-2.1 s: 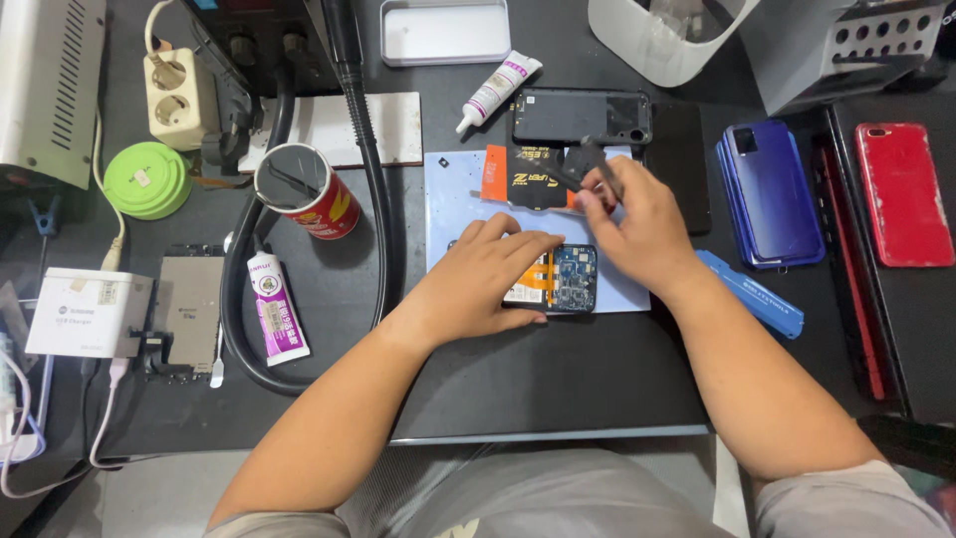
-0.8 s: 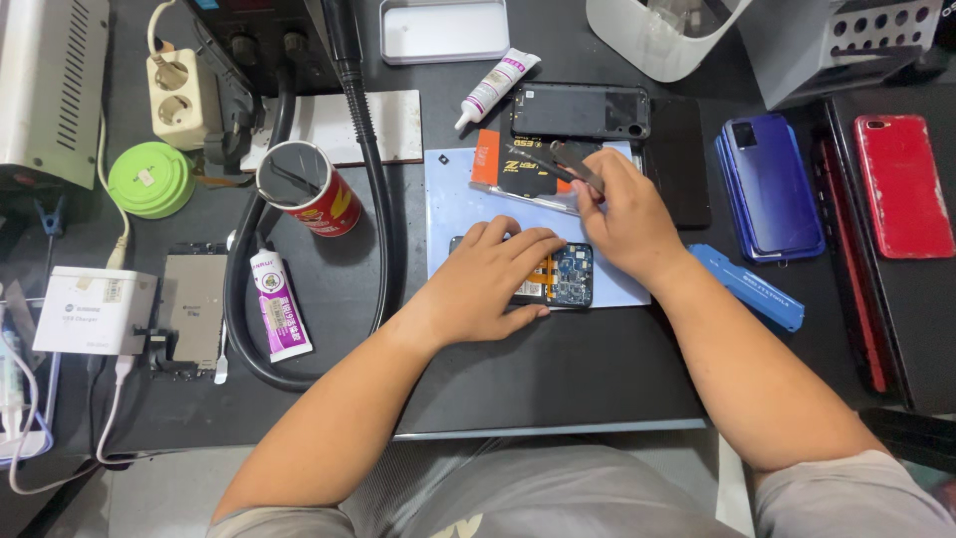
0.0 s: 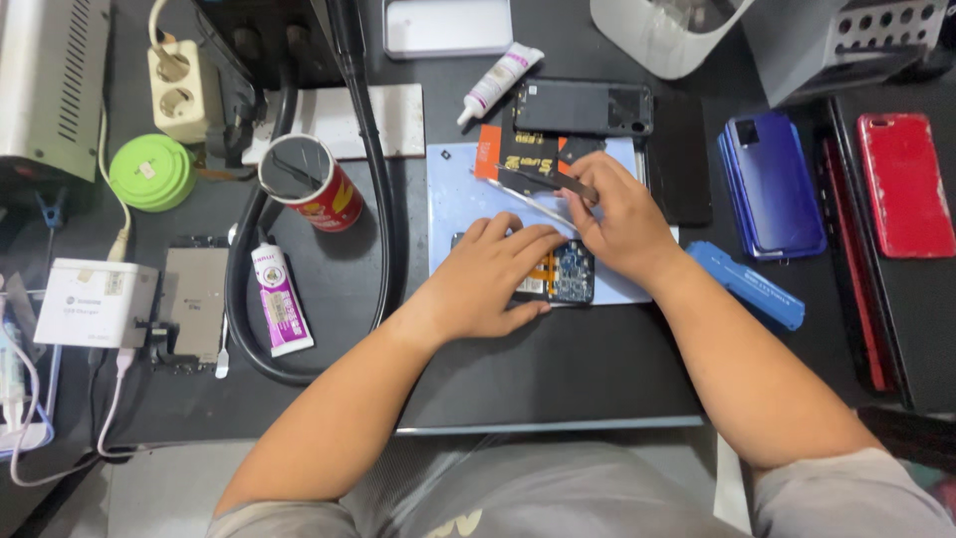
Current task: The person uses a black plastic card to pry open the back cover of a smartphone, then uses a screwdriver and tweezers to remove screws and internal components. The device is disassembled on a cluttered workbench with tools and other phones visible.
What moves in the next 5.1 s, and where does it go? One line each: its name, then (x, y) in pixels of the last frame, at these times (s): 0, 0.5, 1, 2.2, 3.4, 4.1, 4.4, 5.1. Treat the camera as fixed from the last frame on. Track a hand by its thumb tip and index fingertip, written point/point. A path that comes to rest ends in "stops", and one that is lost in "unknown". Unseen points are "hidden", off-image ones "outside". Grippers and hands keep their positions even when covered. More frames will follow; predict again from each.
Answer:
opened smartphone with exposed battery: (523, 269) (525, 277) (523, 276) (524, 276) (505, 226) (496, 206) (481, 188) (506, 251)
metal tweezers: (565, 181) (586, 177) (576, 177) (563, 183) (648, 142) (629, 150) (604, 181) (608, 160)
left hand: (541, 315)/(562, 238) (556, 327)/(565, 242) (563, 330)/(558, 239) (552, 290)/(530, 240) (538, 238)/(506, 196) (501, 216)/(491, 160) (480, 206)/(480, 140) (523, 295)/(541, 211)
right hand: (563, 201)/(578, 193) (585, 202)/(601, 197) (573, 205)/(595, 200) (581, 200)/(583, 185) (635, 174)/(632, 187) (614, 180)/(616, 192) (568, 231)/(591, 224) (570, 236)/(598, 223)

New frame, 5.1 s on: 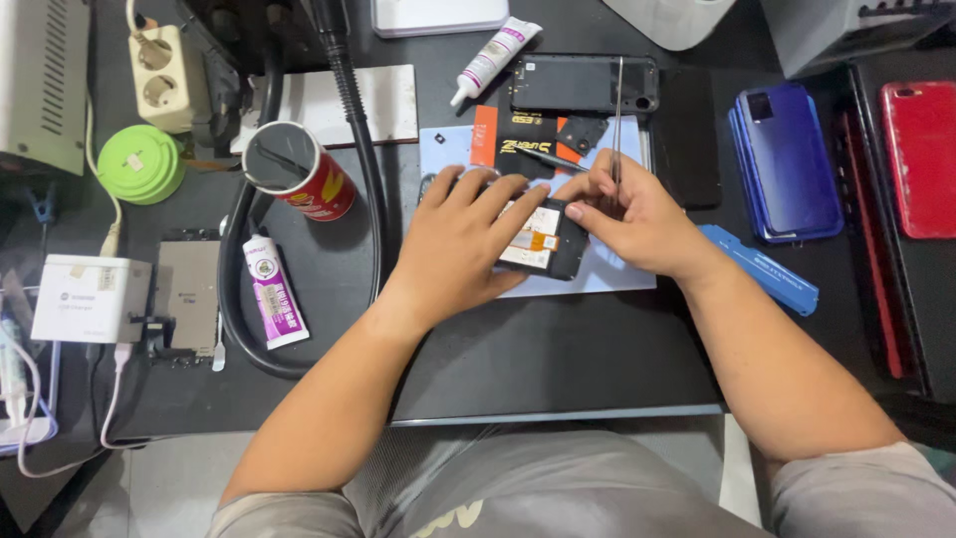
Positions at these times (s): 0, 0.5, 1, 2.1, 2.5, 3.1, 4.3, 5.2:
opened smartphone with exposed battery: (508, 229) (519, 260) (512, 258) (506, 254) stops
metal tweezers: (618, 127) (548, 173) stops
black screwdriver with red cap: (556, 160) (556, 160) (525, 152) (559, 122) (601, 148) (548, 168) (532, 176) (543, 168)
left hand: (526, 274)/(545, 187) (550, 309)/(536, 219) (553, 311)/(528, 227) (558, 300)/(535, 214) (550, 291)/(535, 213) stops
right hand: (576, 210)/(607, 196) (573, 189)/(570, 174) (564, 191)/(566, 182) (610, 142)/(616, 121) (624, 163)/(669, 139) (583, 190)/(619, 143) (574, 200)/(589, 176) (576, 193)/(595, 159)

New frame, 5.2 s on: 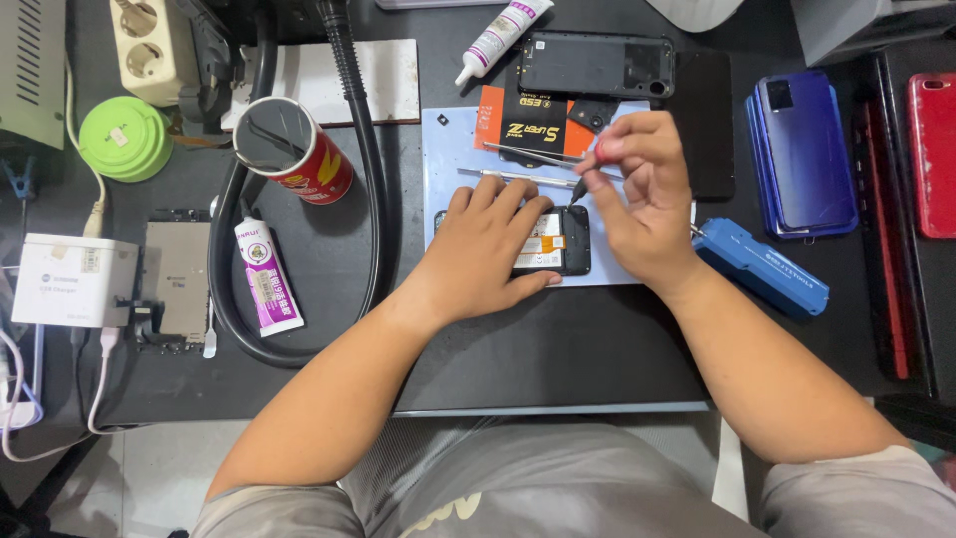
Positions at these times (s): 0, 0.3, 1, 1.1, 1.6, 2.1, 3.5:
left hand: (553, 285)/(542, 204) (553, 284)/(542, 202) (555, 282)/(547, 199) (554, 283)/(547, 200) (554, 282)/(547, 201) (559, 268)/(542, 204) (524, 182)/(490, 133)
right hand: (590, 181)/(613, 145) (582, 191)/(611, 151) (585, 186)/(612, 140) (581, 193)/(611, 148) (584, 188)/(611, 146) (577, 190)/(605, 144) (583, 173)/(599, 162)

